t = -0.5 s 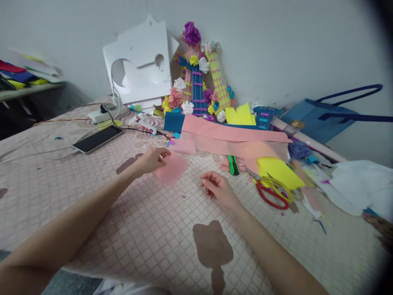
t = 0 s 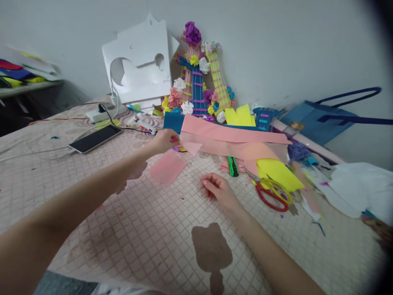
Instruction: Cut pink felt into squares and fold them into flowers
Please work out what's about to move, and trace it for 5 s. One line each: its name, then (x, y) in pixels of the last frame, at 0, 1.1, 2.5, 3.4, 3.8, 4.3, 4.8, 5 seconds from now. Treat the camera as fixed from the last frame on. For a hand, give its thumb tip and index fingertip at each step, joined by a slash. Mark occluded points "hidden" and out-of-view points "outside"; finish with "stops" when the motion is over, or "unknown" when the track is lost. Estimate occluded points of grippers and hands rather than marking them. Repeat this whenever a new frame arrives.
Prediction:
pink felt square: (190, 147) (193, 199) (196, 194) stops
left hand: (179, 144)/(180, 145) (171, 179)/(185, 166) (190, 203)/(191, 206) (188, 202)/(192, 198) (189, 203)/(193, 200) (189, 202)/(189, 203) (191, 202)/(193, 198) (191, 202)/(192, 197)
right hand: (203, 181)/(203, 182) (209, 206)/(200, 207) (204, 208)/(206, 210) (202, 205)/(203, 207) (201, 204)/(202, 206) stops

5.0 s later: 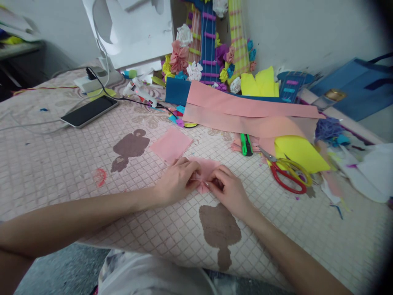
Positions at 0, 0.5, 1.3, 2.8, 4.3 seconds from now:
left hand: (197, 181)/(198, 177) (198, 184)/(198, 182) (200, 187)/(198, 185) (193, 181)/(193, 181) (202, 181)/(206, 186)
right hand: (209, 181)/(209, 185) (209, 182)/(210, 186) (209, 185)/(208, 185) (202, 192)/(207, 185) (209, 209)/(200, 208)

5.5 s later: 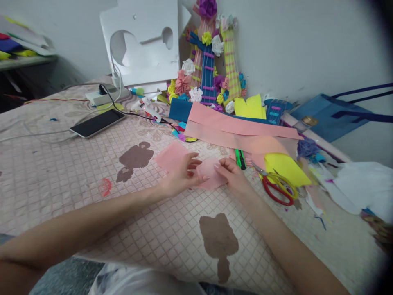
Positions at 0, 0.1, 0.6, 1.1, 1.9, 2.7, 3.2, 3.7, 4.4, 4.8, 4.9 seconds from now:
pink felt square: (210, 174) (213, 174) (209, 194) (200, 197) (199, 190) (198, 189) (201, 189) (201, 187) stops
left hand: (205, 178)/(199, 157) (206, 182)/(202, 164) (200, 180)/(200, 170) (197, 178)/(199, 173) (186, 202)/(189, 199) (187, 194)/(190, 198) (189, 193)/(191, 196) (187, 192)/(190, 193) (190, 191)/(190, 191) stops
right hand: (215, 165)/(218, 169) (221, 166)/(223, 171) (217, 177)/(219, 169) (221, 188)/(211, 189) (213, 197)/(206, 197) (210, 194)/(209, 195) (211, 199)/(208, 196) (215, 198)/(211, 199) (204, 194)/(209, 197) (206, 191)/(208, 194) (205, 190)/(208, 194)

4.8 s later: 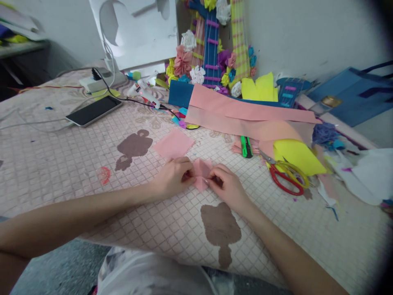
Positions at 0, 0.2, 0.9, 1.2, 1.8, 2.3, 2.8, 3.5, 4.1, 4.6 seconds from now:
left hand: (192, 178)/(190, 180) (192, 178)/(190, 179) (195, 184)/(194, 183) (197, 194)/(194, 180) (193, 181)/(191, 182) (194, 181)/(192, 181) (194, 181)/(190, 181) (193, 180)/(190, 181) (194, 180)/(195, 181) (199, 194)/(195, 181)
right hand: (208, 180)/(210, 183) (207, 179)/(210, 183) (207, 182)/(208, 182) (206, 191)/(206, 180) (212, 184)/(212, 186) (208, 182)/(211, 185) (206, 181)/(211, 185) (205, 182)/(210, 184) (206, 182)/(208, 183) (203, 195)/(207, 184)

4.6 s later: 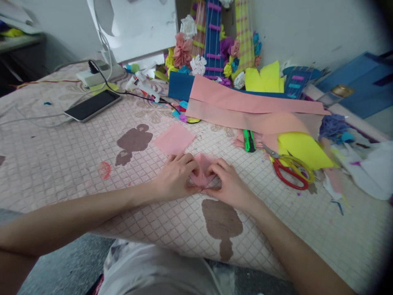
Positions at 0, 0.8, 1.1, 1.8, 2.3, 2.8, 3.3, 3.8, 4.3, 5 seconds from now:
left hand: (200, 189)/(196, 175) (188, 166)/(193, 165) (202, 182)/(207, 183) (192, 167)/(201, 165) (192, 165)/(195, 161) (193, 164)/(190, 161) (198, 164)/(197, 163) (208, 154)/(203, 156) (199, 170)/(201, 162) (199, 164)/(197, 157)
right hand: (204, 189)/(208, 179) (198, 184)/(206, 176) (207, 181)/(210, 175) (221, 172)/(208, 166) (221, 173)/(208, 168) (219, 170)/(208, 165) (210, 163)/(208, 161) (211, 159)/(213, 161) (218, 158)/(217, 162) (216, 161)/(216, 159)

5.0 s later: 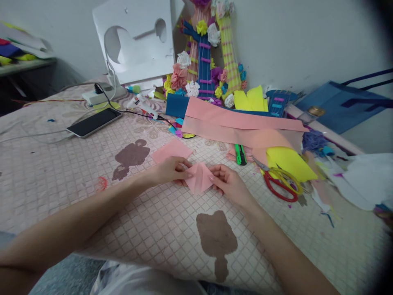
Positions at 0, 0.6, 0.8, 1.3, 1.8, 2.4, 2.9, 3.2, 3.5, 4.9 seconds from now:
left hand: (194, 178)/(192, 171) (189, 171)/(188, 166) (187, 181)/(188, 176) (185, 184)/(189, 185) (187, 181)/(186, 183) (188, 181)/(185, 184) (187, 181)/(183, 184) (188, 181)/(184, 184) (186, 180)/(187, 182) (185, 169)/(188, 165)
right hand: (210, 175)/(210, 173) (207, 185)/(201, 184) (205, 187)/(201, 187) (204, 188)/(200, 188) (204, 184)/(203, 185) (203, 183)/(204, 186) (202, 183)/(203, 185) (202, 183)/(203, 185) (202, 183)/(201, 184) (213, 174)/(211, 175)

